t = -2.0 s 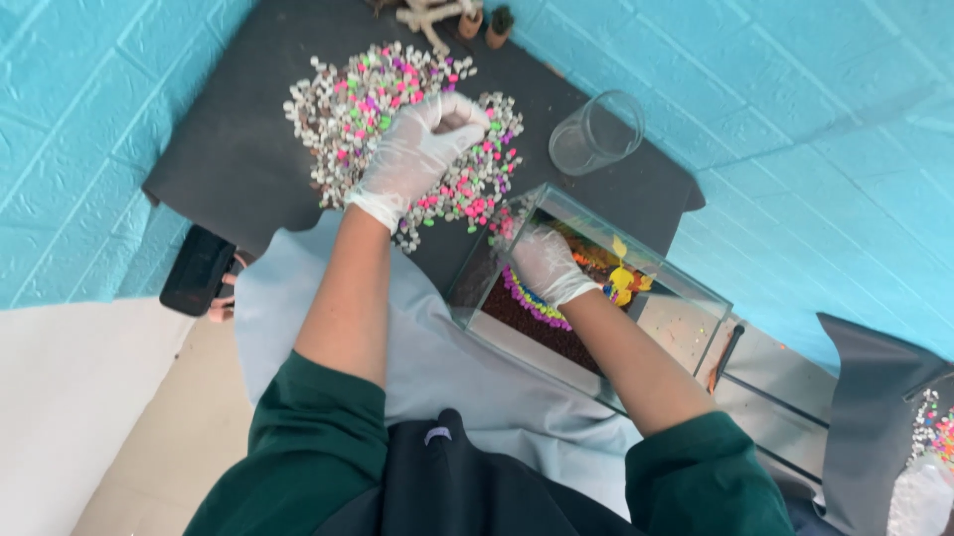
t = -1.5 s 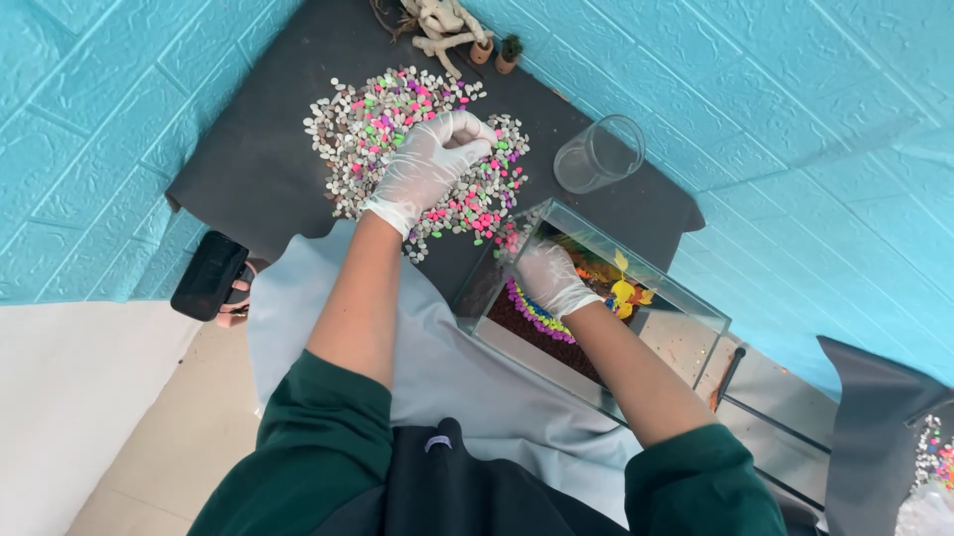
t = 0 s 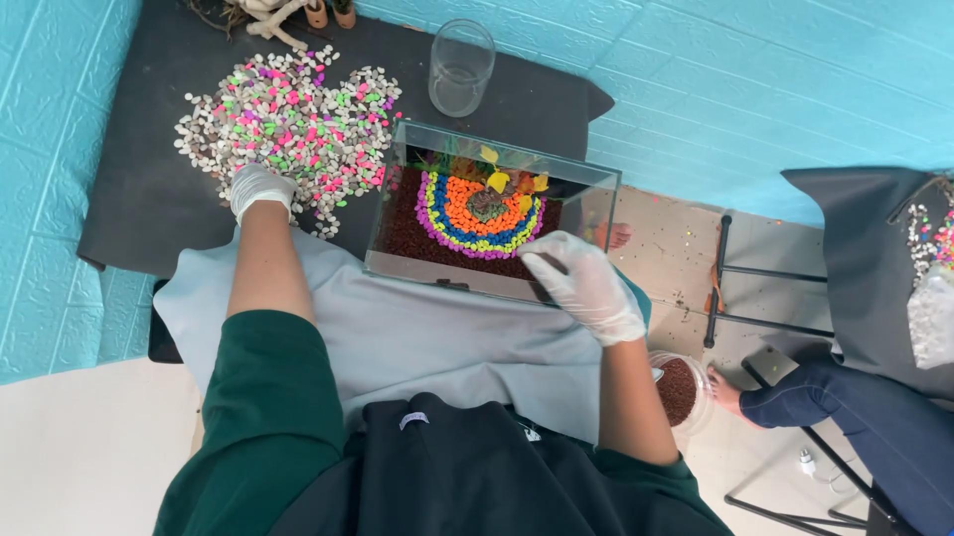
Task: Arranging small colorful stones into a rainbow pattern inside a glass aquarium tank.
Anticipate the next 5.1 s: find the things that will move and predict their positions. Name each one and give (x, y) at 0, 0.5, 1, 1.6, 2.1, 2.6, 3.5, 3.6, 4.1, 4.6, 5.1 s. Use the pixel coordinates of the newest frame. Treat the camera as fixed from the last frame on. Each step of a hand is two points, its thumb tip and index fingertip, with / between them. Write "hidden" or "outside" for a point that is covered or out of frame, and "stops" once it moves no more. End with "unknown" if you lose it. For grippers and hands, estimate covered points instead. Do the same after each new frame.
left hand: (289, 190)/(273, 186) (388, 137)/(389, 123) (393, 154)/(391, 142) (314, 82)/(325, 106) (317, 84)/(328, 105) (289, 85)/(298, 73) (369, 105)/(367, 111) (370, 102)/(367, 106) (361, 63)/(354, 63) (438, 145)/(432, 140) (416, 131)/(402, 116)
right hand: (524, 257)/(521, 253) (496, 210)/(495, 208) (369, 147)/(361, 131) (414, 206)/(416, 197) (434, 201)/(424, 204) (431, 212)/(444, 208) (400, 217)/(412, 210) (399, 216)/(412, 209) (405, 129)/(402, 132) (443, 146)/(445, 146) (538, 236)/(548, 232)

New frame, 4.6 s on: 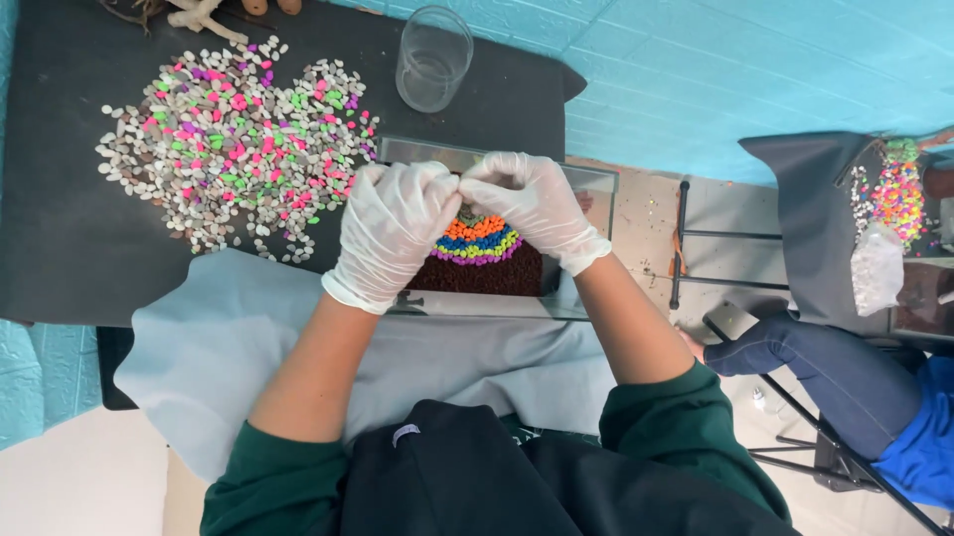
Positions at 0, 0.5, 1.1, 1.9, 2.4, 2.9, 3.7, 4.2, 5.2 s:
left hand: (454, 186)/(449, 183) (425, 169)/(410, 154) (414, 173)/(401, 118) (285, 114)/(290, 95) (272, 134)/(271, 119) (276, 128)/(272, 128) (275, 110)/(280, 101) (577, 239)/(578, 229) (406, 148)/(406, 158)
right hand: (459, 186)/(459, 184) (544, 252)/(553, 246) (532, 236)/(522, 239) (518, 233)/(531, 239) (489, 281)/(493, 281) (496, 281)/(500, 282) (568, 249)/(554, 254) (571, 247)/(586, 231) (519, 252)/(517, 259)

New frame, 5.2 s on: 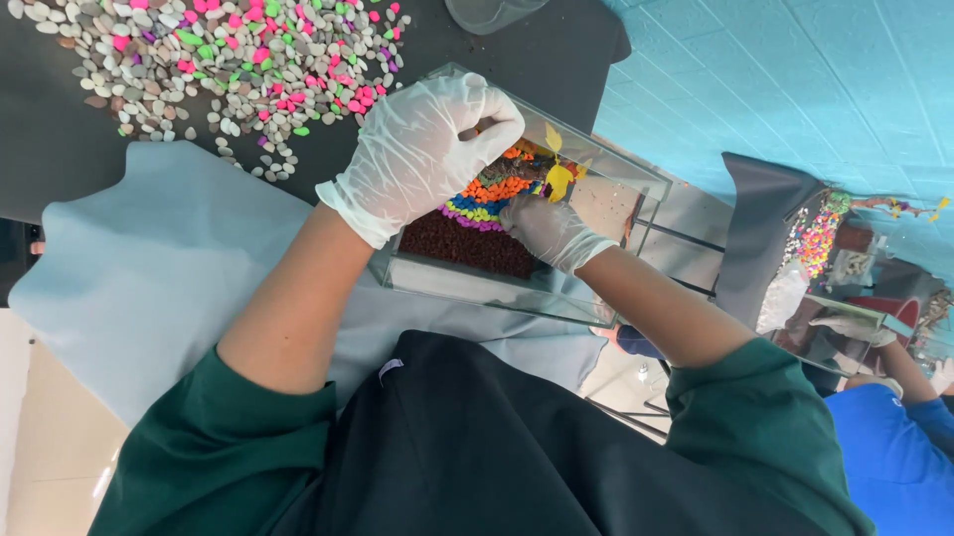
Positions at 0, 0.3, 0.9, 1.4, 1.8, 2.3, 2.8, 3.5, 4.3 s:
left hand: (502, 120)/(500, 135) (495, 123)/(495, 141) (497, 103)/(504, 117) outside outside outside outside outside (577, 225)/(583, 207)
right hand: (520, 228)/(516, 235) (518, 227)/(514, 230) (531, 211)/(515, 208) (534, 260)/(527, 262) (543, 257)/(540, 264) (547, 257)/(541, 260) (532, 263)/(537, 263) (531, 256)/(534, 260) (571, 249)/(598, 242)

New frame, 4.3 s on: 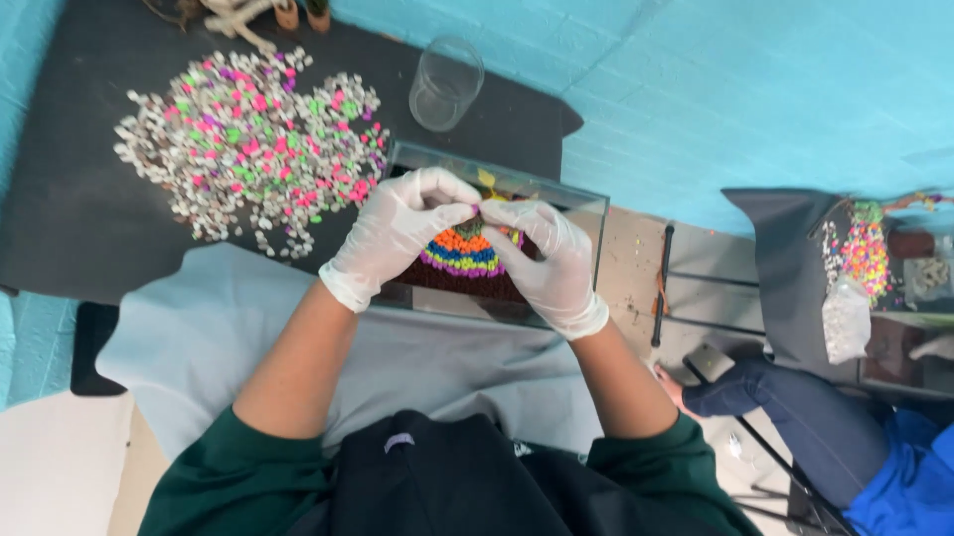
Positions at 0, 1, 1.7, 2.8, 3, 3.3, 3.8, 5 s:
left hand: (478, 211)/(479, 197) (438, 181)/(432, 195) (437, 180)/(429, 194) (434, 185)/(429, 195) (426, 175)/(426, 188) (431, 171)/(429, 188) (427, 169)/(430, 186) (364, 118)/(376, 136)
right hand: (475, 228)/(485, 213) (486, 278)/(495, 269) (494, 272)/(496, 269) (479, 274)/(486, 274) (485, 278)/(498, 273) (490, 273)/(498, 270) (487, 268)/(496, 269) (491, 265)/(491, 263)

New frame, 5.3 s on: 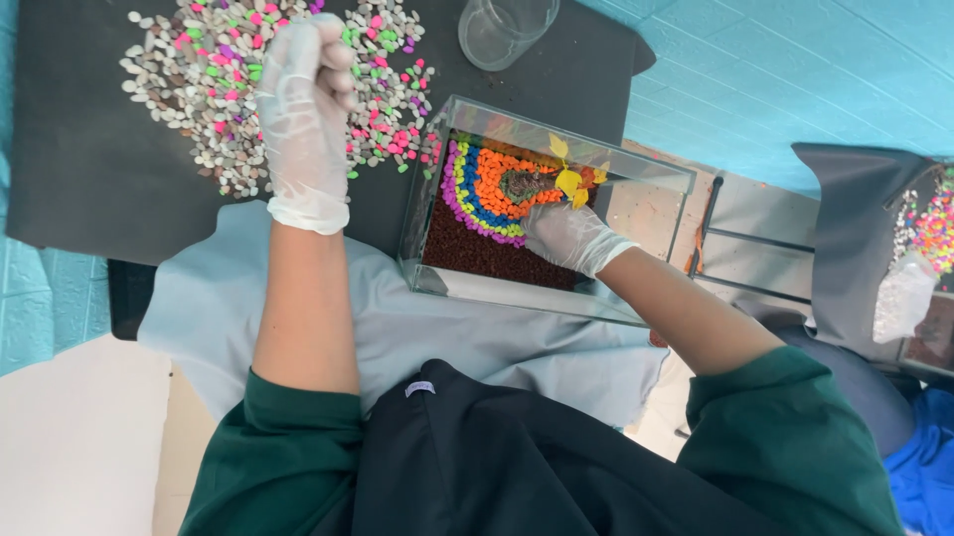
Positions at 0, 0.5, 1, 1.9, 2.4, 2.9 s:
small purple stone: hidden hidden hidden (578, 214) (544, 239) hidden
left hand: (308, 35)/(338, 29) (293, 67)/(278, 50) (311, 10)/(295, 27) (584, 211)/(585, 199) (539, 216)/(523, 217) (529, 196)/(515, 194)
right hand: (526, 242)/(541, 234) (546, 266)/(548, 273) (555, 260)/(568, 289) (592, 221)/(576, 214) (544, 248)/(544, 236) (538, 242)/(553, 238)

